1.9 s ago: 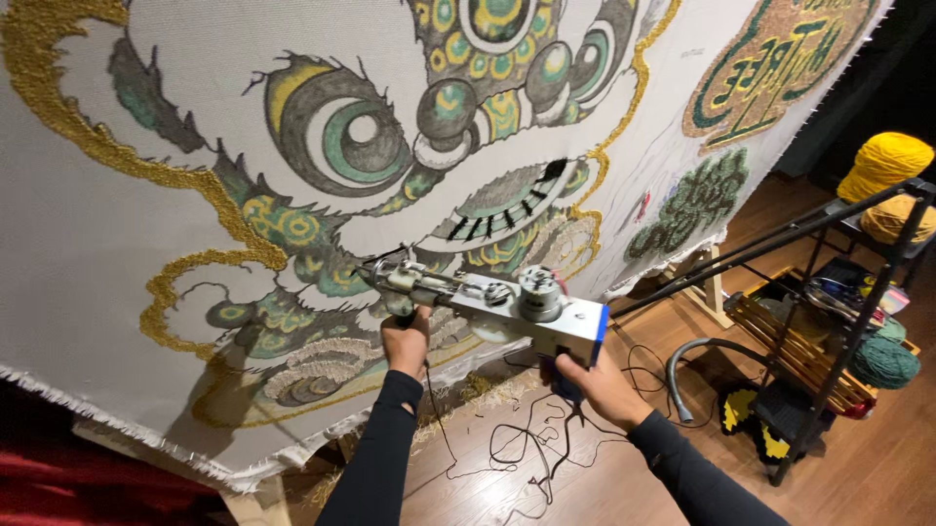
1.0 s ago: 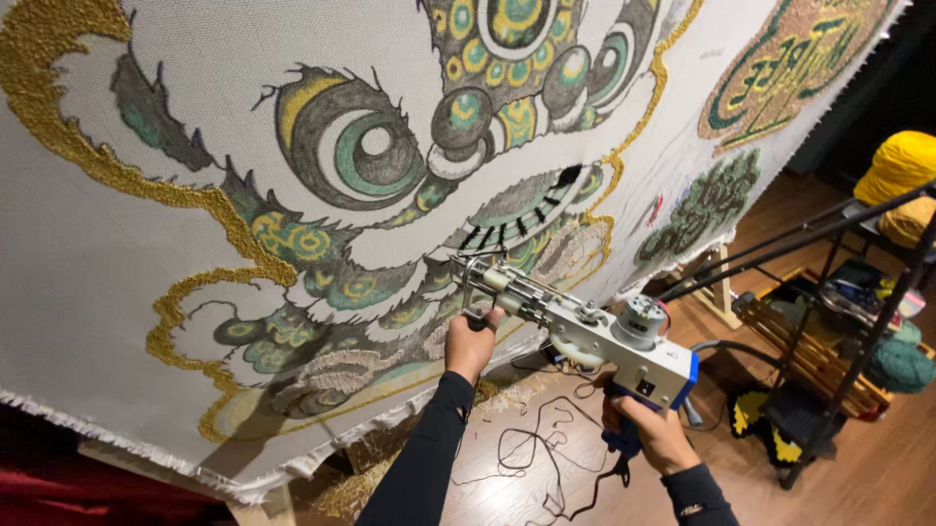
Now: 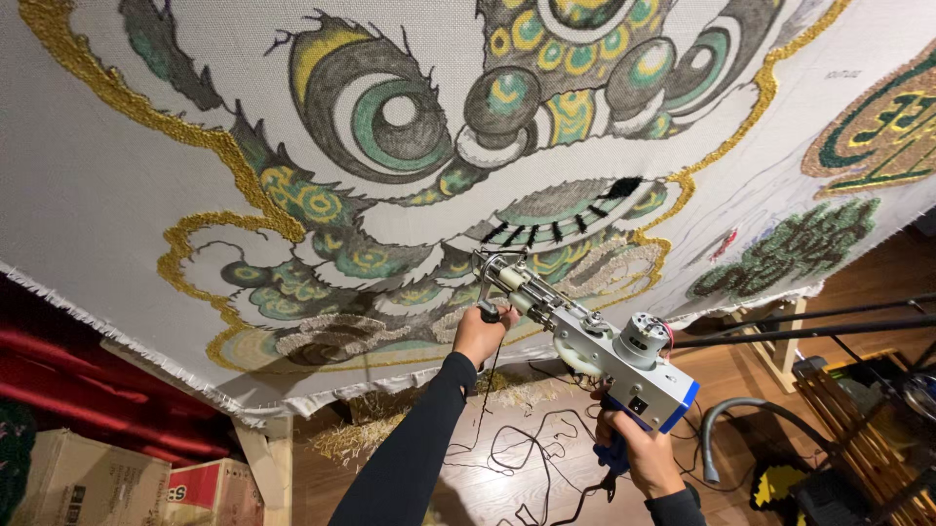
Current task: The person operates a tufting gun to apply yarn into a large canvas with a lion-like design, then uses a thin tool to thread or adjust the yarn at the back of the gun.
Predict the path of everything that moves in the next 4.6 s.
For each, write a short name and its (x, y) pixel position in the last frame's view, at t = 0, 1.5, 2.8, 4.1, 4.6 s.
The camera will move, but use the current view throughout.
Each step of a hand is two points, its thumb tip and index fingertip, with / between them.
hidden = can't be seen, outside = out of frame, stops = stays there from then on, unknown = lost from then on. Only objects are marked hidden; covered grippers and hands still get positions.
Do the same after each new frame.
white and blue tufting gun: (592, 345) (587, 330) (579, 321) (542, 307) (559, 313)
left hand: (516, 314)/(508, 317) (518, 304)/(513, 303) (511, 294)/(510, 293) (484, 264)/(468, 281) (505, 282)/(497, 278)
right hand: (609, 415)/(601, 404) (602, 394)/(598, 394) (587, 380)/(581, 372) (535, 369)/(539, 370) (562, 378)/(559, 368)

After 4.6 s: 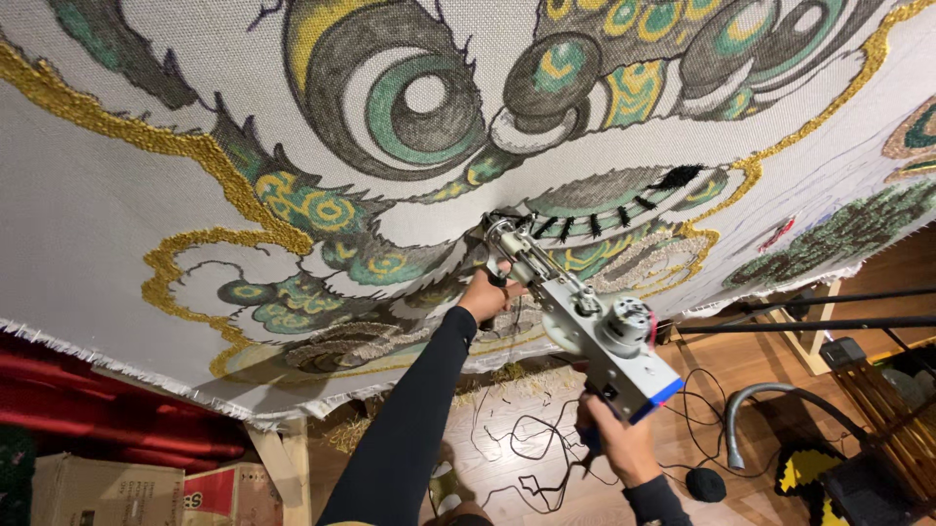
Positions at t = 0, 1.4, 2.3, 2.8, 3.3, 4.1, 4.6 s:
white and blue tufting gun: (585, 324) (602, 332) (555, 313) (559, 312) (564, 311) (598, 318) (635, 343)
left hand: (523, 286)/(514, 281) (529, 300)/(524, 310) (491, 258)/(496, 268) (505, 276)/(495, 283) (504, 275)/(496, 277) (527, 286)/(520, 293) (548, 301)/(542, 305)
right hand: (590, 402)/(586, 389) (615, 410)/(616, 418) (560, 388)/(566, 372) (562, 389)/(568, 379) (564, 388)/(568, 387) (611, 399)/(607, 400) (649, 421)/(646, 434)

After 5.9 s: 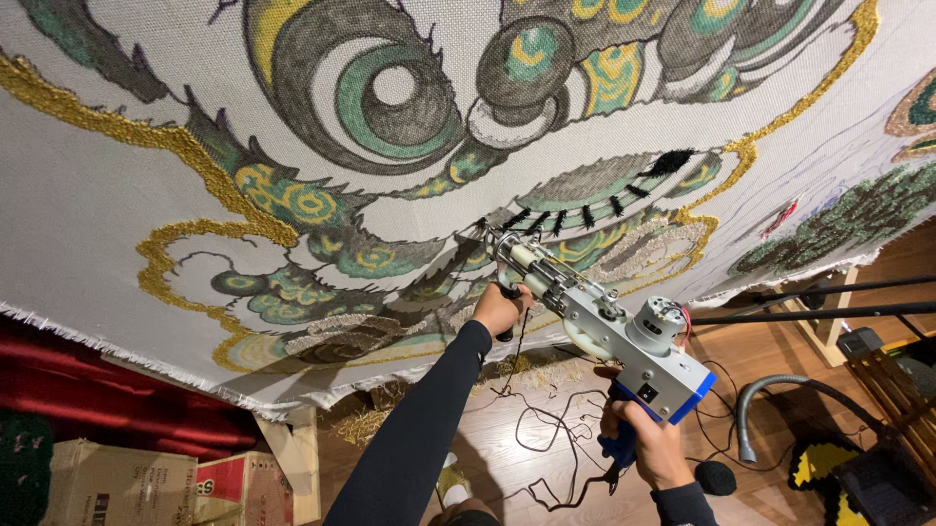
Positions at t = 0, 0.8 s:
white and blue tufting gun: (607, 327) (570, 307)
left hand: (530, 293)/(521, 309) (514, 277)/(500, 283)
right hand: (618, 403)/(615, 410) (575, 383)/(580, 381)

